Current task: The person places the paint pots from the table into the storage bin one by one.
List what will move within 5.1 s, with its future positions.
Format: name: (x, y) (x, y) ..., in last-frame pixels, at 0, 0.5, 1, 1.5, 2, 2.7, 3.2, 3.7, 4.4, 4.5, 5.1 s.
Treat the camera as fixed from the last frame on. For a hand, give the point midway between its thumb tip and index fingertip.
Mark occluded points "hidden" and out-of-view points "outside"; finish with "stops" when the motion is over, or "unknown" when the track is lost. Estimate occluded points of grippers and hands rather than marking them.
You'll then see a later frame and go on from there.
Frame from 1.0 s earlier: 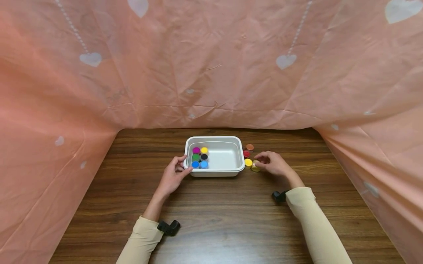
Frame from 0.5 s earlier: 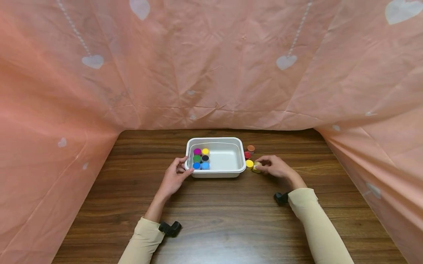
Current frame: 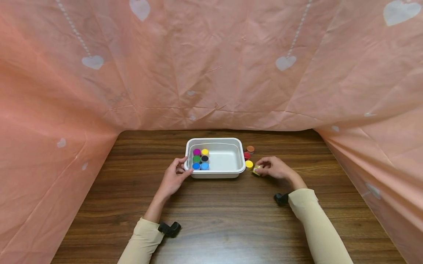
ochre paint pot: (257, 170) (258, 168) (254, 162) (244, 159) (232, 154) (221, 149) (217, 149) (215, 151) (215, 153) stops
right hand: (259, 169) (260, 167) (256, 163) (246, 159) (233, 154) (222, 149) (218, 148) (215, 151) stops

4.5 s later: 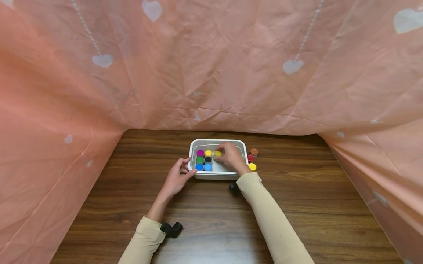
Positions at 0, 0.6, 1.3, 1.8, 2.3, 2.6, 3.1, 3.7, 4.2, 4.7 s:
right hand: (218, 155) (219, 155) (220, 154) (222, 151) (233, 147) (246, 147) (256, 150) (253, 155) (252, 156) (258, 151)

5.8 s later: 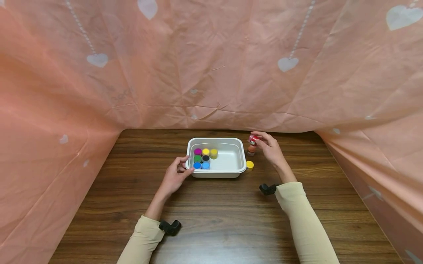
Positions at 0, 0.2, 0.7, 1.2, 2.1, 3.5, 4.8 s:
red paint pot: (253, 140) (252, 139) (245, 142) (234, 143) (222, 148) (217, 155) (215, 158)
right hand: (258, 136) (256, 136) (247, 139) (237, 142) (223, 147) (219, 155) (217, 159)

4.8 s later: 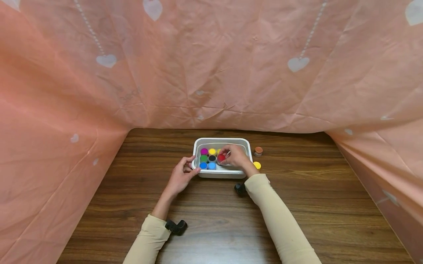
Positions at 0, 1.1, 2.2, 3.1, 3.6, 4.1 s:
right hand: (224, 160) (224, 160) (255, 144) (261, 151) (262, 151) (264, 145)

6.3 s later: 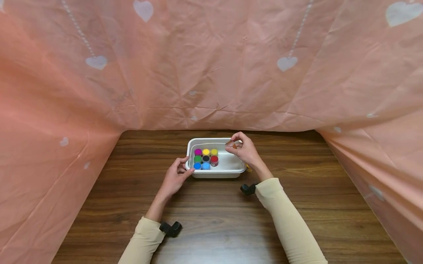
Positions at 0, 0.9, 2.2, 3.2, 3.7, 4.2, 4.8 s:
brown paint pot: (230, 146) (220, 152) (216, 163) stops
right hand: (232, 145) (221, 151) (218, 165) (220, 166) (220, 166) (225, 155) (248, 150)

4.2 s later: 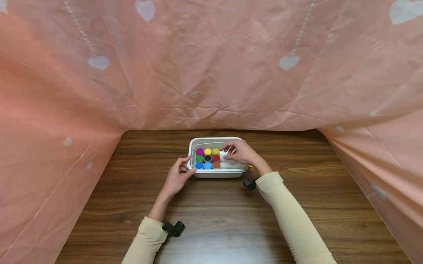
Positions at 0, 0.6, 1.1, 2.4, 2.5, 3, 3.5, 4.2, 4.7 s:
yellow paint pot: (251, 167) (251, 167) (251, 167) (252, 162) (252, 162) (254, 157) (256, 147) (248, 142) (247, 138)
right hand: (226, 155) (250, 150) (254, 156) (252, 163) (252, 162) (255, 155) (259, 144) (252, 139) (249, 136)

